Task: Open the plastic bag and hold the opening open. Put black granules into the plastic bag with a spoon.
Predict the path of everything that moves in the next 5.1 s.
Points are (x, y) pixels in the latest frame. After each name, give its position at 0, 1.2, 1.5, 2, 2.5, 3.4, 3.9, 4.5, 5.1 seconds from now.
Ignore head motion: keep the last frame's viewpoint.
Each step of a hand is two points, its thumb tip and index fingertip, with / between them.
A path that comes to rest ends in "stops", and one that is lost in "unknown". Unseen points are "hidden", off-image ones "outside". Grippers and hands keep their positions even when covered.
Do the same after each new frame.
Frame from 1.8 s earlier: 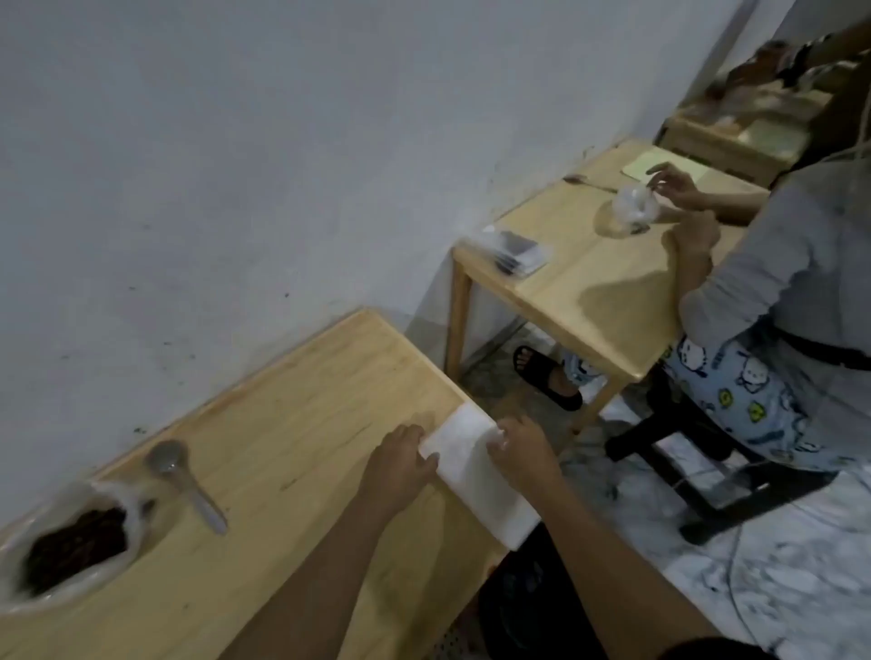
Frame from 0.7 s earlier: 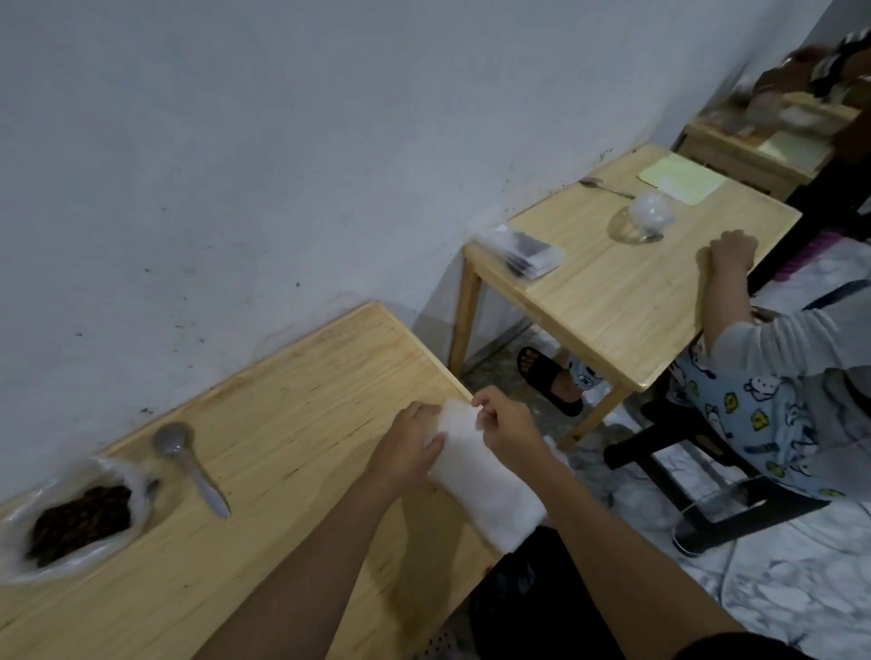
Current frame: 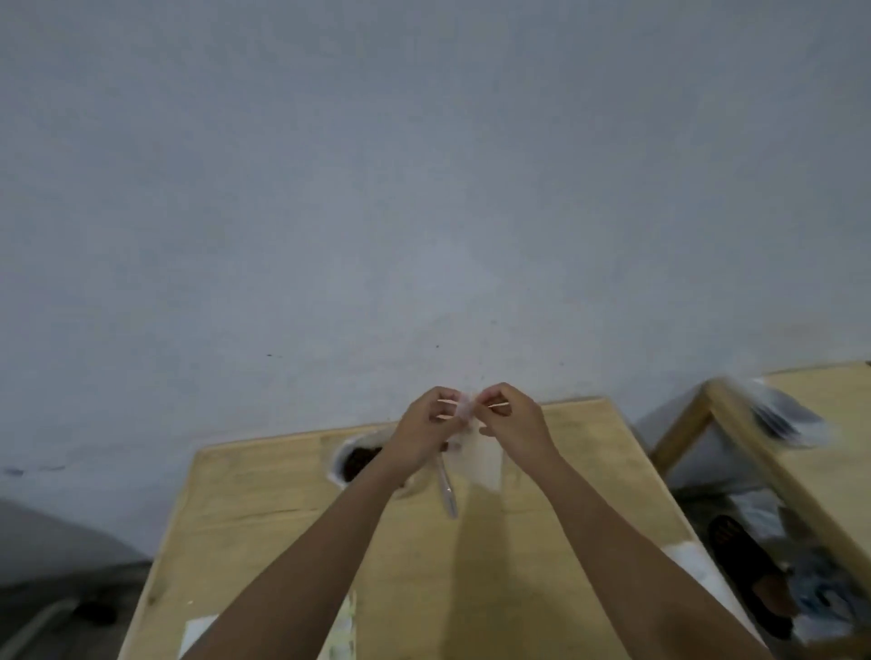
translucent zip bag: (475, 444) (367, 405) (369, 404) (369, 392) (364, 383) (352, 387) (325, 398) (322, 426) (327, 436)
metal spoon: (445, 483) (445, 483) (445, 483) (445, 483) (445, 483) (445, 483) (445, 483) (441, 460) (465, 459)
left hand: (470, 414)/(467, 406) (357, 388)/(371, 371) (357, 375)/(365, 362) (352, 371)/(357, 363) (397, 429)/(352, 327) (380, 415)/(350, 349) (349, 419)/(314, 361) (349, 446)/(312, 393) (351, 457)/(318, 400)
right hand: (469, 407)/(477, 407) (374, 371)/(373, 363) (379, 371)/(375, 353) (388, 376)/(381, 362) (376, 361)/(364, 346) (342, 411)/(353, 373) (440, 457)/(431, 451) (444, 492)/(447, 485) (485, 459)/(480, 458)

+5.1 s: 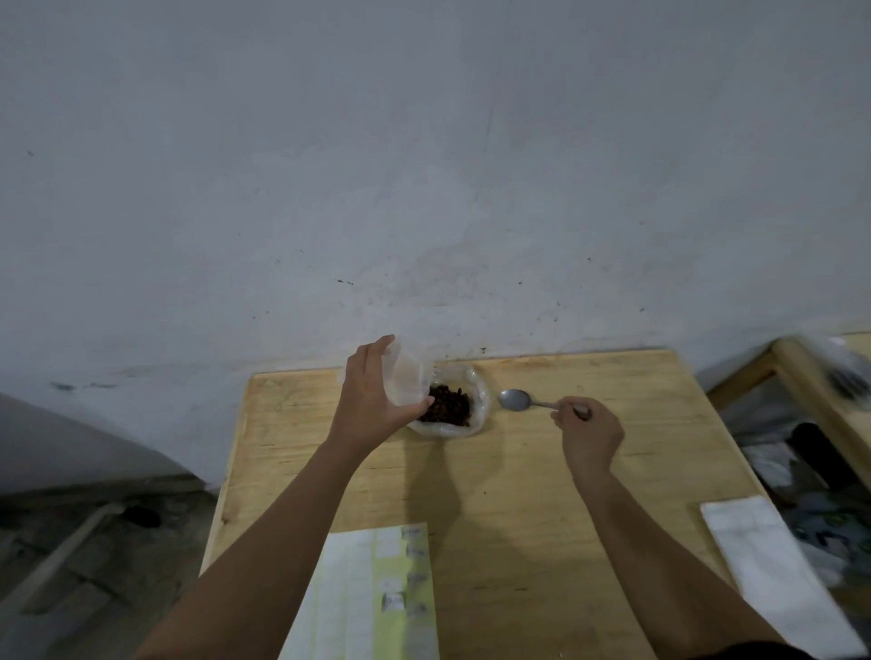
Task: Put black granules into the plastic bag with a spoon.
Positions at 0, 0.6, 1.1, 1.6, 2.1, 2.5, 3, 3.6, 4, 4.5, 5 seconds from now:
translucent zip bag: (404, 374) (338, 398) (348, 402) (403, 399) (366, 407) (313, 420) (356, 410) (430, 401) (366, 408) (320, 425) (354, 415)
metal spoon: (539, 404) (463, 401) (485, 407) (515, 374) (494, 377) (464, 410) (496, 395) (544, 370) (492, 389) (468, 415) (479, 384)
left hand: (431, 397)/(393, 335) (383, 417)/(349, 351) (392, 423)/(365, 355) (453, 418)/(427, 348) (412, 425)/(383, 358) (362, 441)/(330, 371) (404, 433)/(379, 361) (485, 421)/(455, 353) (418, 423)/(386, 358) (371, 445)/(340, 380) (402, 437)/(378, 371)
right hand: (562, 406)/(558, 405) (486, 392)/(475, 394) (522, 403)/(513, 404) (563, 359)/(553, 363) (535, 359)/(519, 366) (488, 403)/(476, 405) (541, 396)/(533, 398) (597, 353)/(577, 361) (524, 377)/(508, 382) (499, 414)/(487, 414) (524, 380)/(511, 381)

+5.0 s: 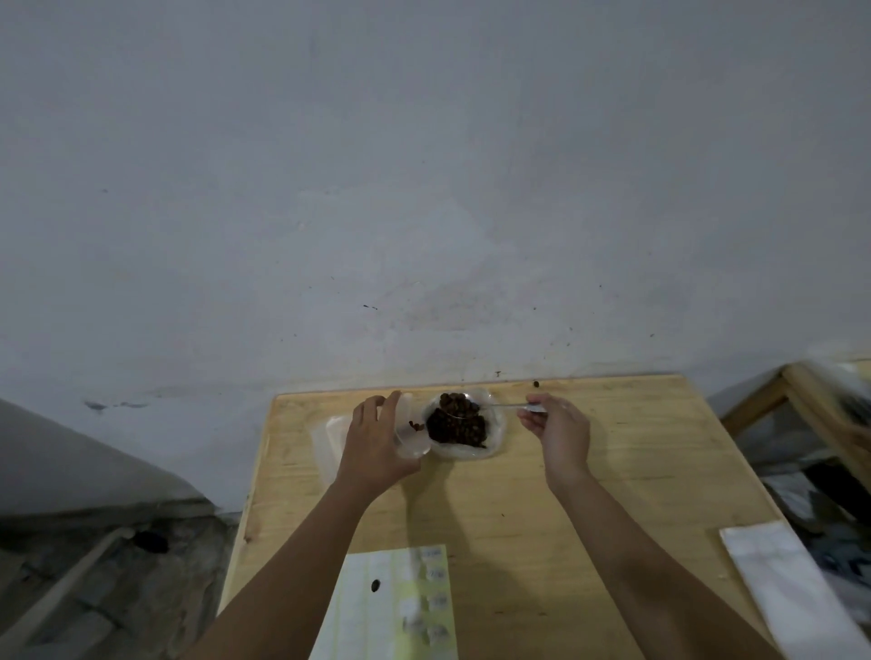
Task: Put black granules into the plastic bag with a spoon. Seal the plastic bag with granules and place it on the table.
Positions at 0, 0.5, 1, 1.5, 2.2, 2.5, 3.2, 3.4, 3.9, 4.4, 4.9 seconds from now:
translucent zip bag: (376, 434) (386, 429) (362, 434) (360, 435) (497, 406) (583, 410) (637, 428) (649, 427) (693, 435) (713, 453) (664, 497)
metal spoon: (495, 406) (498, 399) (481, 435) (494, 453) stops
left hand: (422, 456)/(398, 391) (433, 448)/(409, 385) (408, 453)/(384, 387) (406, 454)/(380, 389) (525, 415)/(470, 346) (542, 353)/(533, 334) (615, 377)/(609, 361) (627, 379)/(623, 360) (650, 377)/(657, 366) (662, 390)/(663, 369) (615, 434)/(610, 419)
right hand: (541, 401)/(528, 401) (543, 386)/(525, 389) (508, 433)/(495, 431) (513, 438)/(504, 437) (520, 391)/(517, 404) (587, 343)/(589, 339) (620, 376)/(624, 368) (635, 374)/(645, 365) (686, 384)/(699, 376) (715, 400)/(721, 393) (673, 444)/(678, 431)

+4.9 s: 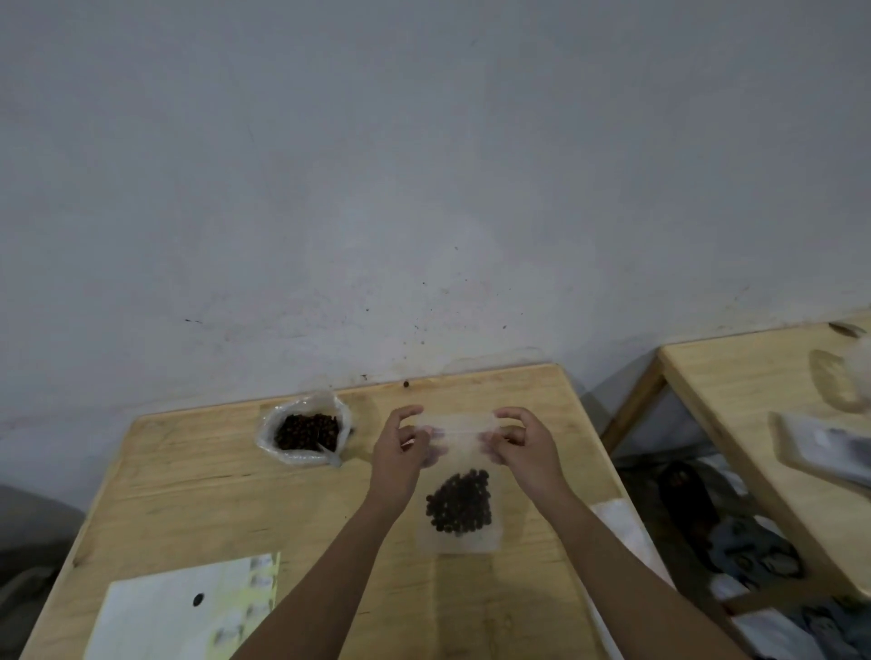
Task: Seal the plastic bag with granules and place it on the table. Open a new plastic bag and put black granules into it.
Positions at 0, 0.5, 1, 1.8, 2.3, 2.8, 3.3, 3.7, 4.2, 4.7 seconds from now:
translucent zip bag: (459, 484) (453, 543) (457, 548) (450, 549) stops
translucent zip bag: hidden hidden hidden (621, 586) (617, 574) (482, 480) (362, 427) (331, 393) (342, 396) (360, 388)
left hand: (427, 426)/(425, 411) (421, 501)/(413, 475) (451, 503)/(444, 469) (584, 566)/(570, 517) (577, 531)/(565, 497) (450, 447)/(453, 438) (328, 398)/(337, 381) (327, 386)/(331, 358) (351, 393)/(343, 363) (366, 392)/(359, 359)
right hand: (483, 431)/(491, 417) (475, 497)/(478, 481) (499, 498)/(498, 476) (619, 535)/(634, 524) (610, 501)/(619, 500) (480, 423)/(488, 418) (357, 370)/(369, 367) (314, 349)/(329, 356) (336, 349)/(342, 359) (359, 349)/(358, 361)

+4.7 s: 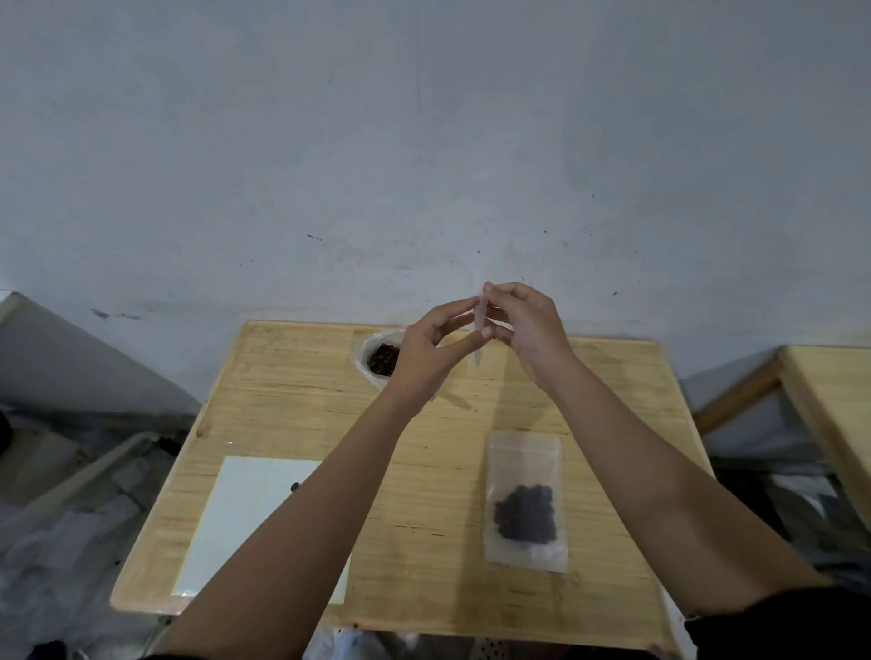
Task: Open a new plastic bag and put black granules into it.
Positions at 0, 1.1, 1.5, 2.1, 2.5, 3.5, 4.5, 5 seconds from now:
translucent zip bag: (479, 327) (496, 345) (499, 345) (495, 351) (517, 325) (410, 306) (302, 342) (330, 349)
metal spoon: (423, 389) (423, 389) (423, 389) (423, 389) (423, 389) (423, 389) (427, 367) (411, 346)
left hand: (488, 331)/(481, 298) (476, 328)/(477, 310) (478, 330)/(481, 312) (464, 320)/(471, 306) (547, 384)/(507, 266) (434, 335)/(402, 268) (334, 367)/(324, 307) (368, 373)/(359, 314)
right hand: (484, 287)/(480, 300) (502, 321)/(492, 308) (505, 327)/(500, 312) (522, 339)/(510, 324) (531, 299)/(522, 291) (467, 309)/(460, 302) (460, 374)/(445, 378) (459, 340)/(441, 339)

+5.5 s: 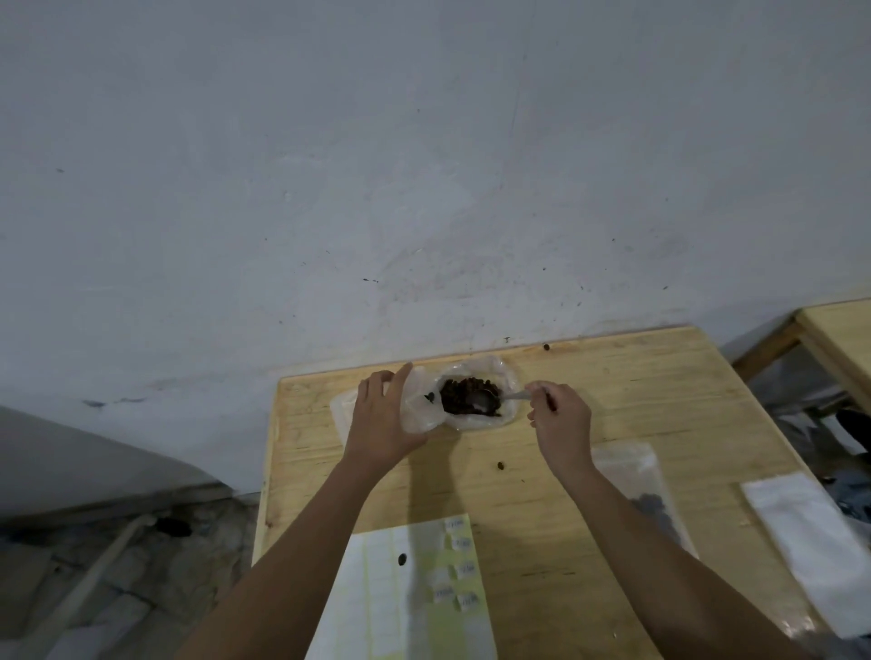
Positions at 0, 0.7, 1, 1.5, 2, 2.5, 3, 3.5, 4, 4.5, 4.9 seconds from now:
translucent zip bag: (389, 407) (388, 411) (400, 407) (387, 413) (388, 412) (397, 409) (391, 410) (437, 409) (466, 402) (471, 403) (484, 413)
metal spoon: (506, 396) (507, 384) (500, 377) (493, 397) (507, 382) (504, 377) (482, 406) (510, 423) (510, 423) (510, 423) hidden
left hand: (430, 430)/(407, 363) (429, 434)/(407, 366) (445, 427)/(422, 362) (428, 435)/(407, 369) (429, 432)/(408, 366) (446, 426)/(418, 363) (428, 434)/(408, 368) (471, 408)/(431, 344) (463, 353)/(465, 320) (457, 353)/(445, 324) (481, 362)/(457, 326)
right hand: (537, 387)/(525, 388) (564, 381)/(546, 380) (557, 370)/(539, 371) (532, 394)/(516, 397) (559, 384)/(543, 383) (560, 371)/(542, 370) (509, 413)/(499, 410) (541, 396)/(531, 392) (488, 352)/(486, 333) (498, 342)/(498, 348) (505, 361)/(514, 361)

